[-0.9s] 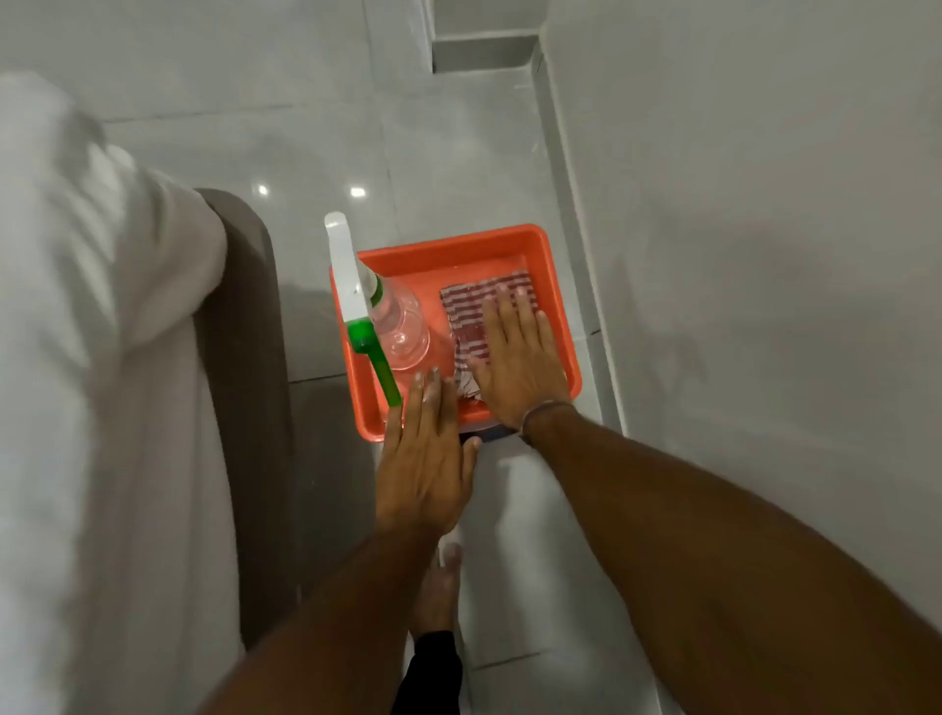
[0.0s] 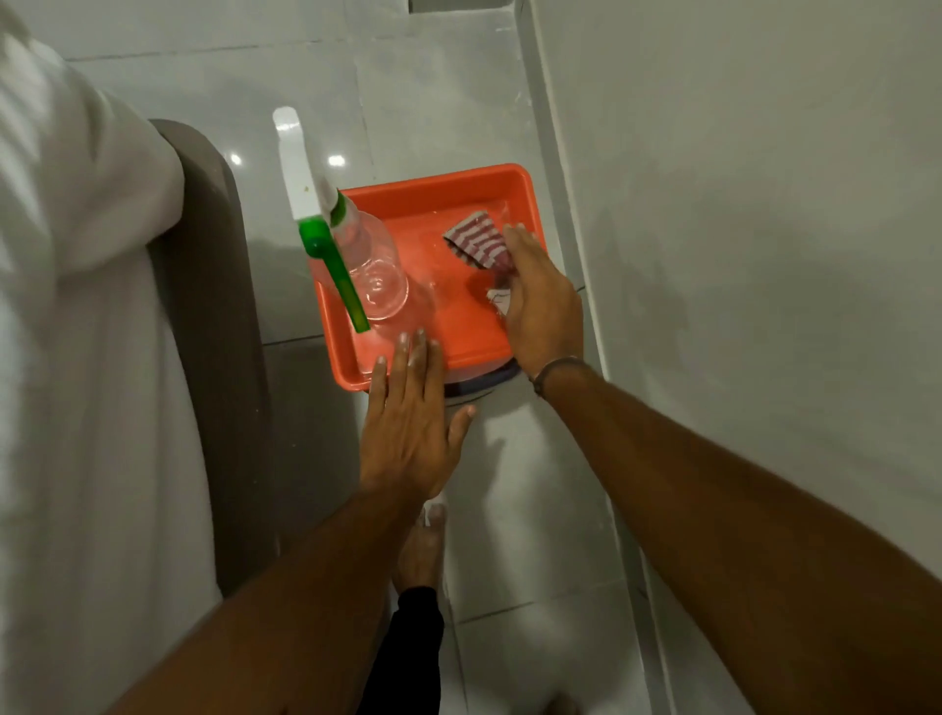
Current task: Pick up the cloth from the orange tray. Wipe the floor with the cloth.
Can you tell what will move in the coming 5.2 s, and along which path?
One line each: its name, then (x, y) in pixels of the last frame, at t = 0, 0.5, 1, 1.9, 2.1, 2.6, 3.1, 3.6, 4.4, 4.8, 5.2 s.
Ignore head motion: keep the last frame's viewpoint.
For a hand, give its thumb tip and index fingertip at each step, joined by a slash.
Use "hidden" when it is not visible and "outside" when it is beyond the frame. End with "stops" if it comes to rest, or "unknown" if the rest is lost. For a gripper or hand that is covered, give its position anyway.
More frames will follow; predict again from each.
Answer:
red and white checkered cloth: (489, 258) (659, 594) (608, 532) (571, 475) (577, 471) (599, 563) (619, 672) (589, 523) (613, 633) (583, 490) (612, 636)
left hand: (469, 404)/(428, 344) (546, 614)/(497, 550) (531, 617)/(495, 565) (515, 531)/(501, 495) stops
right hand: (520, 281)/(520, 232) (727, 566)/(659, 538) (608, 552)/(603, 525) (547, 483)/(560, 450) (558, 473)/(572, 441) (585, 569)/(598, 539) (602, 675)/(620, 644) (572, 516)/(587, 487) (592, 631)/(607, 598) (567, 496)/(582, 466) (596, 638)/(608, 608)

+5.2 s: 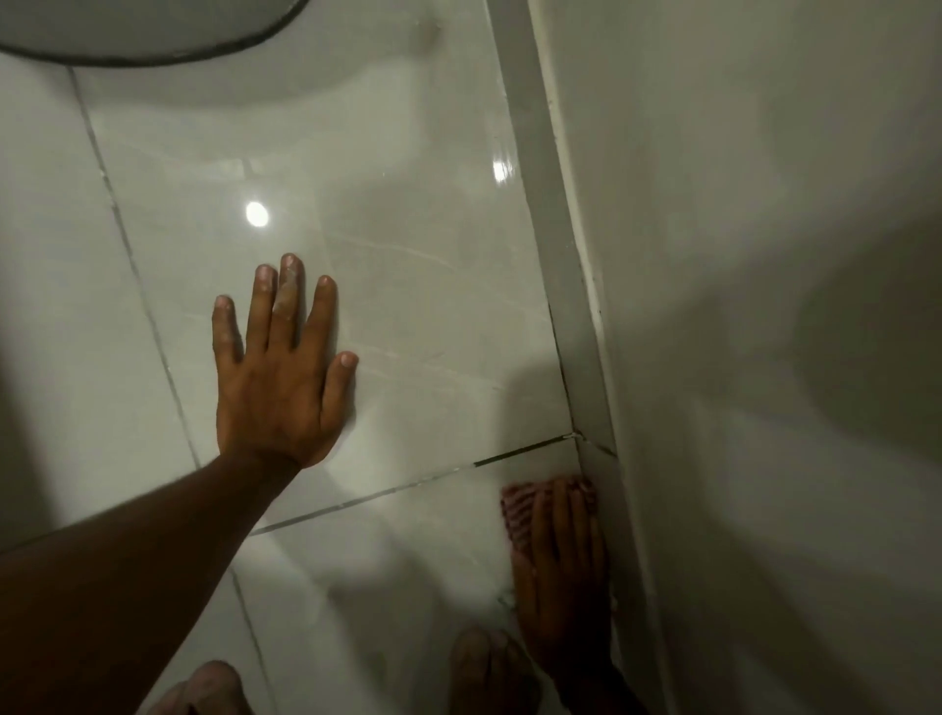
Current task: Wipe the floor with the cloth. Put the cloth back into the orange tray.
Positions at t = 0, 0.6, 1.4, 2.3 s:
red and white checkered cloth: (552, 535) (506, 328) (526, 468) hidden
left hand: (343, 350)/(312, 275) (345, 348)/(315, 276) (343, 428)/(310, 359) unknown
right hand: (523, 541)/(546, 490) (466, 325)/(498, 266) (547, 522)/(524, 453) unknown

